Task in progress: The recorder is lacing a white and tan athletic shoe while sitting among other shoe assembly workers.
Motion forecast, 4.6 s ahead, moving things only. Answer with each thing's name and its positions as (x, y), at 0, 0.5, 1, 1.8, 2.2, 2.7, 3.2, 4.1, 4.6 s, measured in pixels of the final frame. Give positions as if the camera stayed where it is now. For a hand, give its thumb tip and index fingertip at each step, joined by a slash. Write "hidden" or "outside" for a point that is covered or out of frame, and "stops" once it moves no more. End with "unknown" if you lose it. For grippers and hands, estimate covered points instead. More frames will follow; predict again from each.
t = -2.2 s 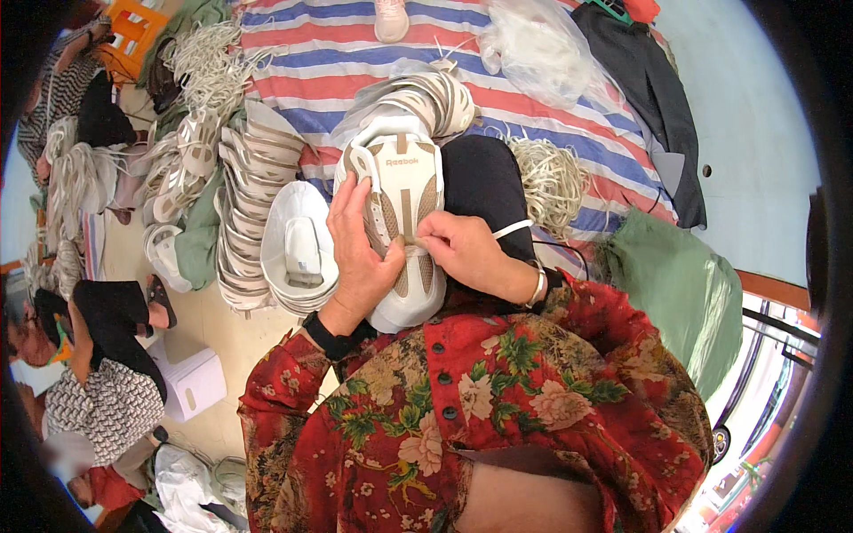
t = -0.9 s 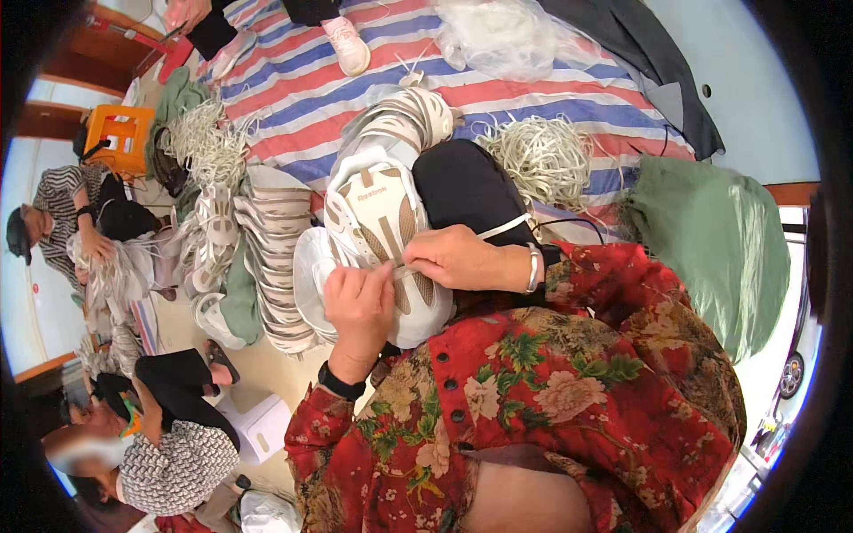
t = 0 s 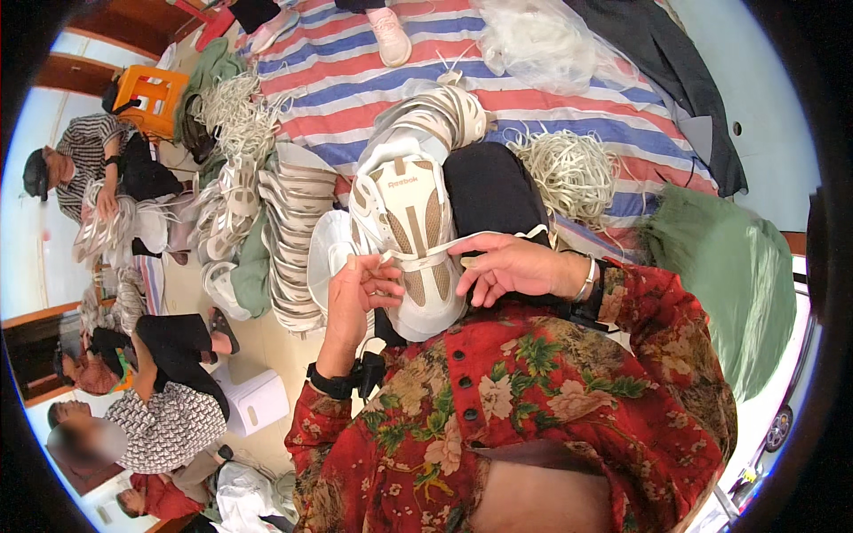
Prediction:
left hand: (368, 257)/(385, 264) (323, 275)/(344, 273) (160, 344)/(156, 341) (185, 333)/(176, 322) (410, 213)/(418, 212) (426, 226)/(431, 200) (420, 227)/(422, 193) (429, 228)/(432, 222) (387, 211)/(410, 212)
right hand: (470, 265)/(452, 253) (516, 201)/(501, 216) (703, 125)/(696, 118) (696, 159)/(694, 148) (456, 225)/(461, 220) (431, 162)/(432, 157) (424, 148)/(426, 142) (412, 152)/(414, 154) (413, 177)/(413, 172)

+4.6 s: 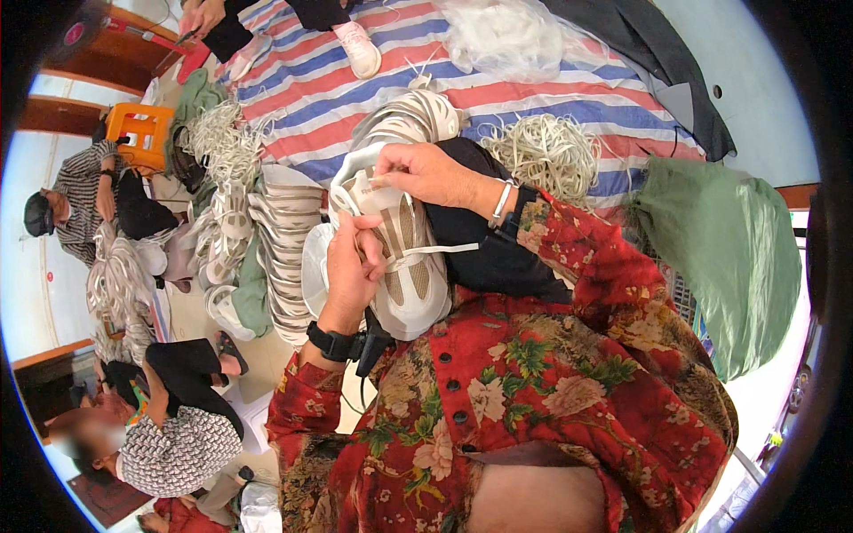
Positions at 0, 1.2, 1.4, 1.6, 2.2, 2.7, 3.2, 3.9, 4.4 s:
white and tan Reebok shoe upper: (397, 245) (394, 238) (395, 235) (397, 229) (406, 226) (404, 232) (393, 235) (383, 236) (393, 243)
flat off-white shoelace: (405, 256) (425, 251) (430, 257) (436, 256) (441, 249) (435, 247) (420, 243) (420, 260) (398, 252)
left hand: (361, 218)/(385, 217) (421, 245)/(413, 252) (425, 253)/(415, 249) (430, 253)/(420, 246) (435, 252)/(427, 245) (427, 245)/(425, 245) (404, 224)/(414, 225) (410, 253)/(400, 252) (337, 201)/(346, 206)
right hand: (383, 182)/(384, 178) (441, 249)/(447, 257) (433, 252)/(442, 266) (436, 250)/(440, 262) (441, 249)/(445, 256) (432, 252)/(437, 253) (435, 252)/(430, 240) (424, 251)/(426, 244) (375, 225)/(371, 223)

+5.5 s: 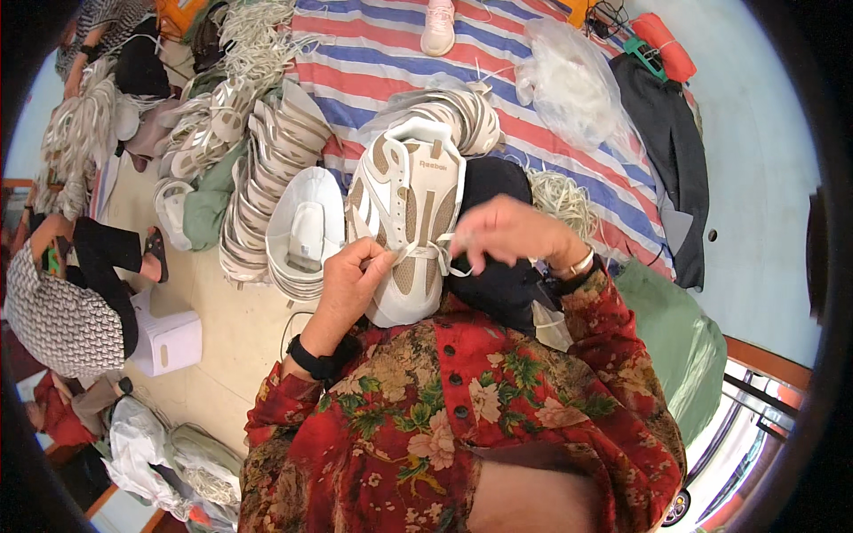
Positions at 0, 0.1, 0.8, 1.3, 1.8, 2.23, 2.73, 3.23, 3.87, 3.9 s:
left hand: (387, 254)/(384, 264) (385, 251)/(381, 260) (392, 252)/(384, 257) (400, 246)/(394, 250) (400, 249)/(391, 253) (400, 249)/(393, 223) (399, 250)/(403, 227) (404, 245)/(403, 220) (422, 169)/(433, 175) (422, 169)/(433, 174)
right hand: (465, 237)/(456, 255) (460, 190)/(443, 205) (414, 228)/(412, 250) (422, 238)/(405, 240) (414, 232)/(415, 250) (416, 246)/(420, 242) (425, 232)/(426, 226) (460, 133)/(461, 144) (456, 137)/(435, 153) (456, 136)/(432, 151)

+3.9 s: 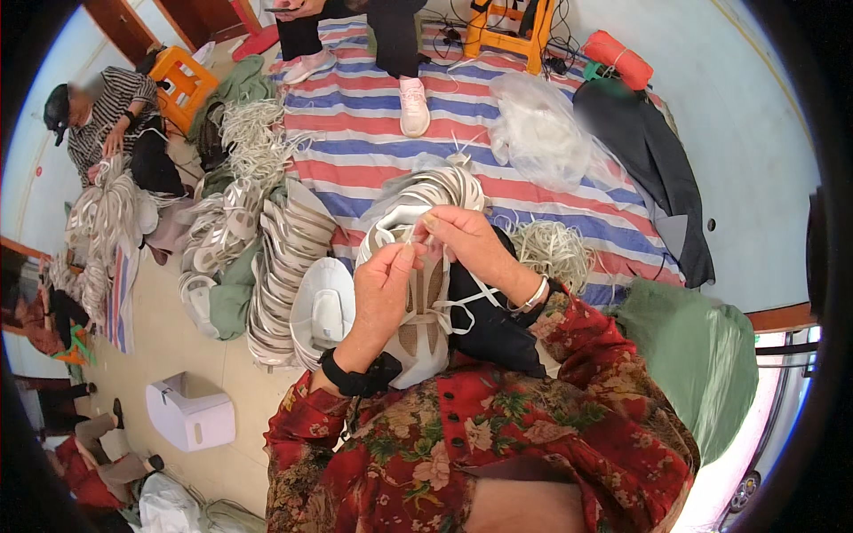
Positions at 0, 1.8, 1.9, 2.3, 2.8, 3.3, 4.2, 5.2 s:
flat off-white shoelace: (426, 316) (469, 265) (468, 270) (418, 310) (415, 314) (418, 311) (426, 305) (420, 294)
left hand: (409, 248)/(420, 251) (452, 266)/(463, 284) (455, 269)/(461, 287) (393, 267)/(399, 258) (373, 323)/(377, 320) (405, 319)/(387, 322) (423, 330)/(421, 320) (418, 334)/(385, 290)

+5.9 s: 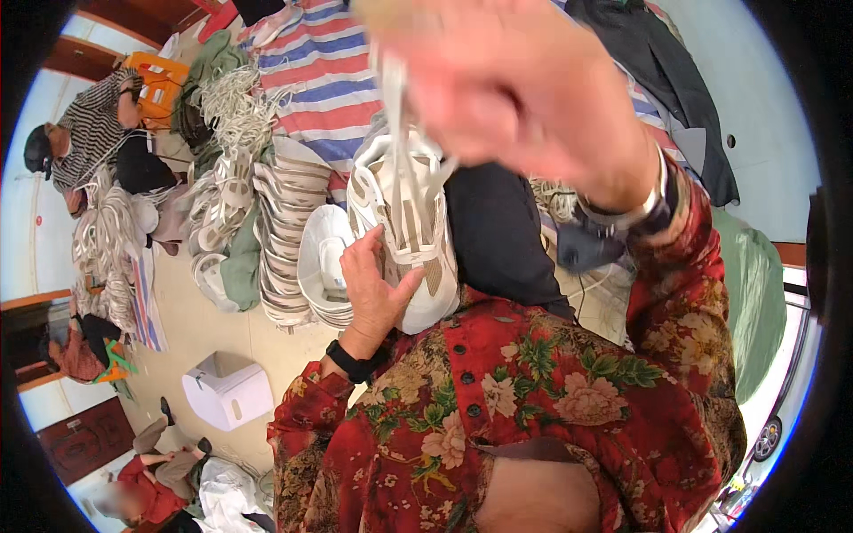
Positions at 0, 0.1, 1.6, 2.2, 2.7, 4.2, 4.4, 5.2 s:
white and tan Reebok shoe upper: (407, 233) (410, 246) (404, 237) (404, 237) (405, 236) (405, 234) (406, 233) (422, 242)
flat off-white shoelace: (411, 220) (415, 247) (412, 252) (413, 250) (414, 249) (409, 250) (411, 248) (429, 234)
left hand: (417, 271)/(378, 230) (414, 269)/(378, 231) (213, 302)/(218, 305) (378, 258)/(379, 274) (375, 255)/(382, 257) (391, 241)/(396, 224) (392, 241)/(391, 232) (440, 194)/(437, 198)
right hand: (370, 38)/(376, 98) (388, 106)/(386, 149) (593, 158)/(587, 150) (453, 232)/(458, 230) (449, 246)/(456, 239) (450, 237)/(438, 221) (451, 238)/(441, 221) (471, 228)/(452, 212)

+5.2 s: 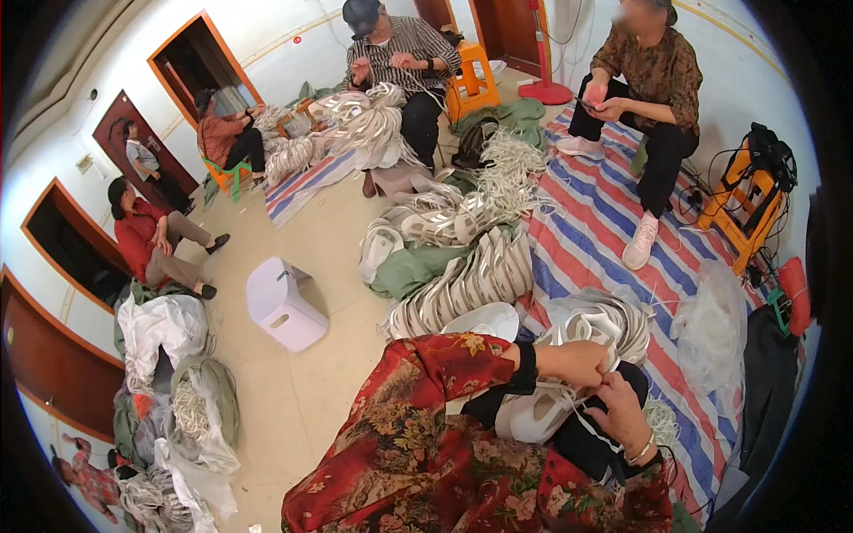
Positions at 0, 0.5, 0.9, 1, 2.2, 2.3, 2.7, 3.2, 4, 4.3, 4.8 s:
flat off-white shoelace: (566, 393) (574, 407) (577, 408) (571, 401) (552, 386) (554, 387) (565, 391) stops
left hand: (596, 378)/(590, 378) (584, 397)/(584, 391) (584, 396)/(581, 388) (588, 387)/(584, 380) (325, 219)/(319, 220) (341, 219)/(337, 219) (535, 381)/(540, 373) (539, 383)/(538, 371) (529, 367)/(524, 361) (528, 367)/(522, 362) (526, 359)/(523, 357)
right hand: (589, 414)/(593, 394) (587, 410)/(595, 397) (586, 410)/(596, 397) (586, 411)/(596, 397) (733, 459)/(747, 445) (725, 450)/(738, 435) (607, 402)/(599, 408) (642, 376)/(633, 376) (570, 421)/(570, 418) stops

